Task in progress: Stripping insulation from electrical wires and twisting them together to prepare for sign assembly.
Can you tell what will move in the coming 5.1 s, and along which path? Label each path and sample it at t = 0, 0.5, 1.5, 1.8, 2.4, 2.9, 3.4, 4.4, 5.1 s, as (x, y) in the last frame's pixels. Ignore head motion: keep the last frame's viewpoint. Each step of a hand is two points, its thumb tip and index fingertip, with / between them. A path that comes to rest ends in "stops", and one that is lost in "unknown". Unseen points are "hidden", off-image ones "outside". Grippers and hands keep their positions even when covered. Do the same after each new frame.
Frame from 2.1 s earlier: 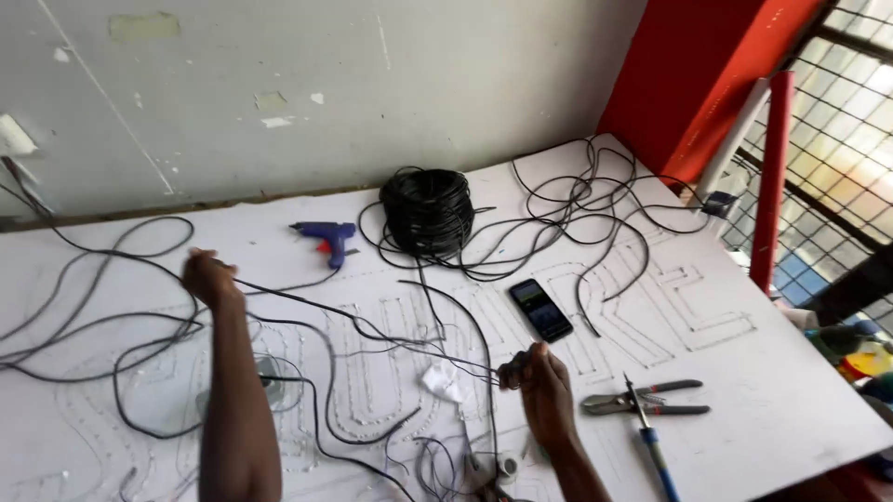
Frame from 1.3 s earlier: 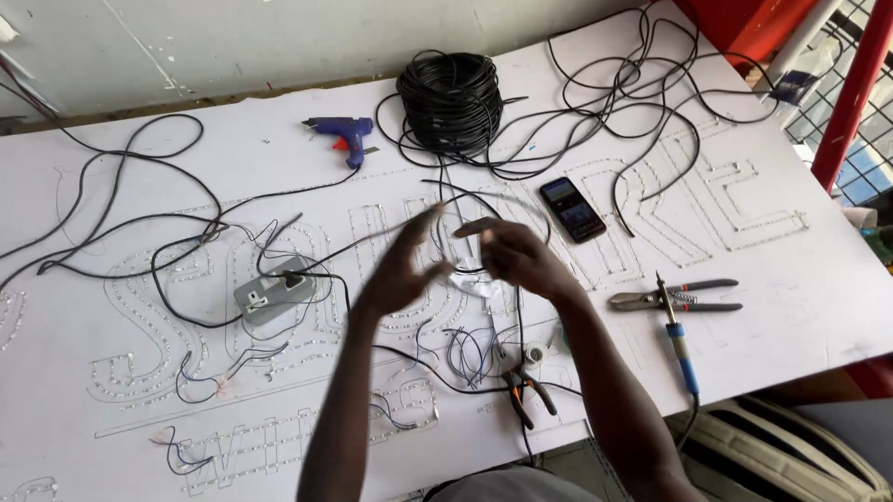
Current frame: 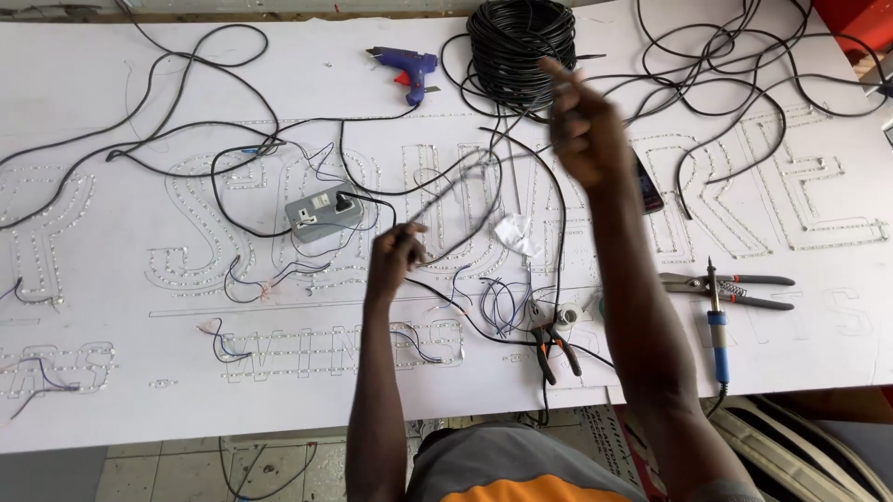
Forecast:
length of black cable: (460, 174) (447, 168) (444, 176) (459, 169) (466, 210) (454, 190) (467, 206) stops
thin blue and brown wire pair: (509, 137) (572, 93) (397, 184) (442, 193) (522, 159) (667, 212) (577, 214) (392, 263) (402, 266)
left hand: (419, 230)/(431, 233) (374, 207)/(379, 204) (371, 207)/(380, 216) (427, 198)/(439, 208) (351, 177)/(381, 180) (355, 161)/(351, 163) (444, 199)/(457, 169) (349, 267)/(369, 234) (382, 258)/(389, 265)
right hand: (569, 79)/(544, 63) (624, 70)/(612, 66) (550, 176)/(554, 141) (449, 191)/(449, 188) (636, 117)/(627, 126) (816, 169)/(802, 178) (545, 140)/(522, 149) (354, 244)/(347, 224) (398, 239)/(390, 215)

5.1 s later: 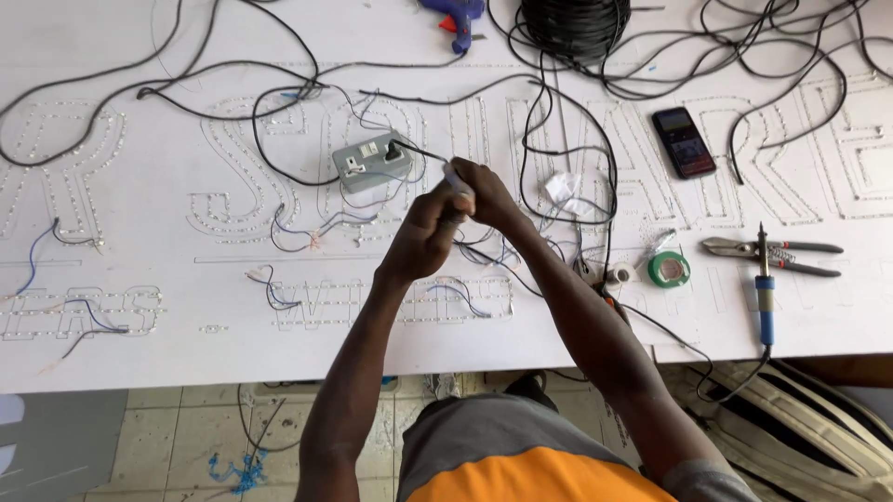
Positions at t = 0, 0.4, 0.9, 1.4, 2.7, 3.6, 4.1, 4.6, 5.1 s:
orange and black pliers: (607, 297) (607, 297) (607, 297) (607, 297) hidden (603, 296) (648, 294) (577, 271) (573, 262)
thin blue and brown wire pair: (467, 216) (451, 207) (468, 208) (488, 218) (549, 207) (520, 262) (543, 266) (545, 236) (544, 247)
left hand: (468, 201)/(471, 209) (426, 164)/(445, 173) (474, 200)/(467, 185) (476, 185)/(492, 193) (506, 220)/(513, 228) (515, 257)/(523, 255) (538, 270)/(548, 272) (546, 242)/(547, 240) (552, 256)/(557, 259)
right hand: (453, 191)/(444, 167) (466, 192)/(457, 181) (466, 205)/(465, 200) (496, 197)/(504, 195) (637, 177)/(639, 173) (577, 327)/(586, 273) (631, 305)/(611, 275) (551, 296)/(559, 260) (554, 284)/(559, 245)

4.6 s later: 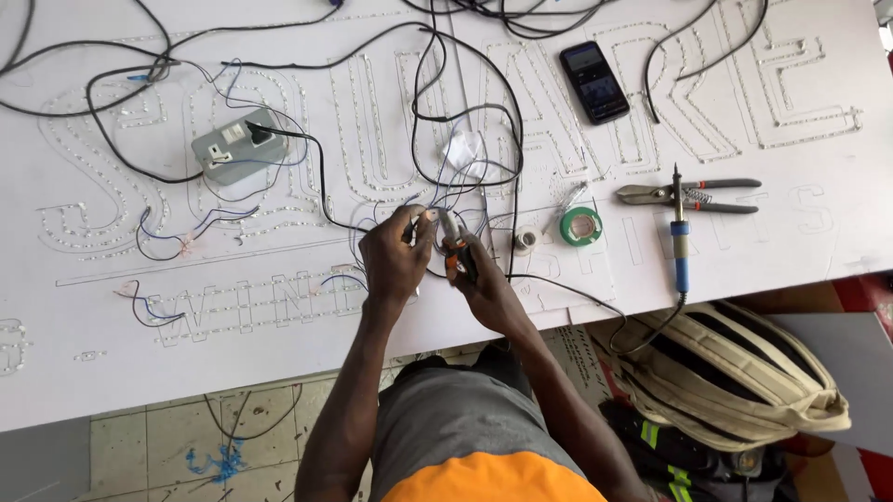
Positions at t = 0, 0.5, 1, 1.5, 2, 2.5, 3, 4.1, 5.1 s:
orange and black pliers: (456, 248) (454, 243) (460, 254) (477, 243) (488, 274) (506, 232) (574, 191) (467, 236) (485, 221)
thin blue and brown wire pair: (426, 212) (425, 225) (434, 237) (423, 226) (456, 230) (464, 245) (478, 218) (450, 216) (459, 216)
left hand: (426, 218)/(428, 216) (434, 233)/(441, 235) (443, 242)/(446, 249) (414, 229)/(422, 235) (457, 220)/(463, 222) (465, 246)/(476, 215) (439, 229)/(441, 240) (448, 211)/(447, 181) (448, 215)/(456, 207)
right hand: (445, 274)/(451, 234) (451, 260)/(447, 218) (446, 267)/(452, 244) (468, 256)/(474, 230) (487, 288)/(492, 273) (462, 246)/(475, 227) (540, 191)/(556, 176) (449, 254)/(455, 233) (482, 244)/(480, 226)

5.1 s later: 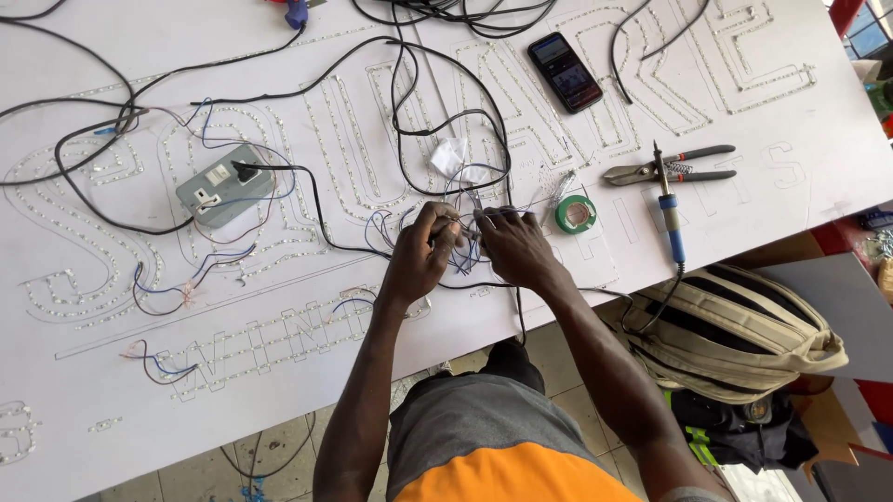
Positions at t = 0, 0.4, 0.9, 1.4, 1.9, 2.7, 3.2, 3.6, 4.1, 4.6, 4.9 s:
orange and black pliers: (483, 223) (490, 242) (512, 233) (530, 237) (590, 199) (466, 237) (470, 241) (475, 236) (483, 223) (491, 258) (519, 258)
thin blue and brown wire pair: (462, 224) (474, 231) (477, 237) (493, 253) (500, 222) (456, 237) (451, 234) (460, 227) (452, 210) (487, 223) (443, 207)
left hand: (452, 225)/(458, 217) (476, 222)/(486, 216) (476, 228)/(476, 193) (491, 256)/(499, 217) (450, 246)/(464, 247) (456, 229)/(454, 193) (462, 239)/(440, 174) (463, 232)/(450, 171) (443, 219)/(453, 199) (488, 204)/(502, 190) (436, 192)/(445, 170)
right hand: (484, 247)/(479, 230) (499, 268)/(499, 252) (498, 260)/(504, 237) (500, 249)/(507, 227) (558, 194)/(578, 178) (456, 267)/(457, 242) (472, 270)/(460, 228) (462, 264)/(465, 242) (489, 241)/(480, 217) (511, 277)/(501, 253) (530, 277)/(522, 257)

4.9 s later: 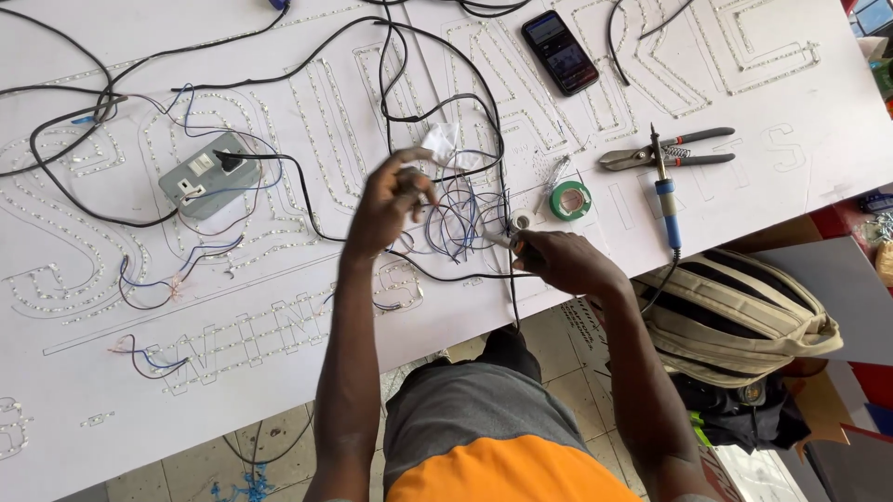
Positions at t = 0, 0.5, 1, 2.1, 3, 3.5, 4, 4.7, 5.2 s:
orange and black pliers: (512, 247) (512, 169) (468, 169) (616, 148) (650, 148) (656, 153) (683, 148) (698, 144) (711, 119)
length of black cable: (388, 119) (388, 119) (388, 119) (388, 119) (380, 123) (376, 124) (359, 119) (360, 122) (332, 112)
thin blue and brown wire pair: (433, 195) (396, 206) (430, 196) (524, 156) (529, 148) (525, 155) (520, 144) (529, 164) (500, 140)
left hand: (426, 180)/(434, 157) (362, 190)/(362, 153) (419, 198)/(417, 157) (460, 174)/(477, 170) (434, 175)/(439, 164) (422, 168)/(427, 162) (392, 169)/(385, 149) (374, 193)/(379, 167) (314, 140)/(312, 145)
right hand: (524, 266)/(516, 246) (480, 198)/(489, 166) (438, 199)/(443, 167) (588, 141)/(607, 128) (629, 135)/(648, 129) (633, 137)/(653, 133) (667, 132)/(690, 131) (686, 125)/(705, 124) (690, 105)/(716, 98)

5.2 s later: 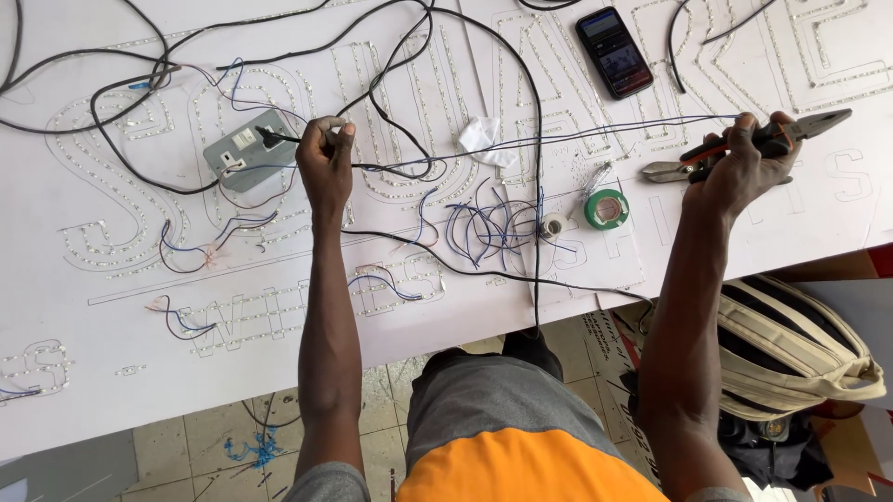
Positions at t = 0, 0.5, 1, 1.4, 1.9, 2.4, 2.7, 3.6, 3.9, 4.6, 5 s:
orange and black pliers: (767, 138) (747, 123) (734, 135) (717, 136) (635, 120) (536, 182) (510, 219) (502, 235) (494, 231) (514, 207) (523, 209)
thin blue and brown wire pair: (537, 141) (556, 141) (587, 132) (594, 151) (536, 155) (426, 167) (445, 157) (468, 225) (473, 223) (480, 212) (499, 207)
left hand: (350, 124)/(348, 129) (456, 201)/(447, 200) (557, 219)/(546, 116) (533, 170)/(547, 177) (481, 191)/(493, 188) (400, 184)/(403, 180) (422, 190)/(423, 177) (496, 234)/(484, 187) (494, 234)/(485, 184) (473, 208)/(467, 185) (491, 189)/(491, 172)
right hand: (745, 121)/(776, 117) (718, 107)/(749, 100) (688, 124)/(725, 109) (671, 127)/(705, 112) (599, 116)/(622, 96) (532, 191)/(528, 157) (506, 250)/(485, 203) (514, 263)/(495, 223) (504, 261)/(493, 230) (525, 217)/(512, 201) (562, 215)/(523, 199)

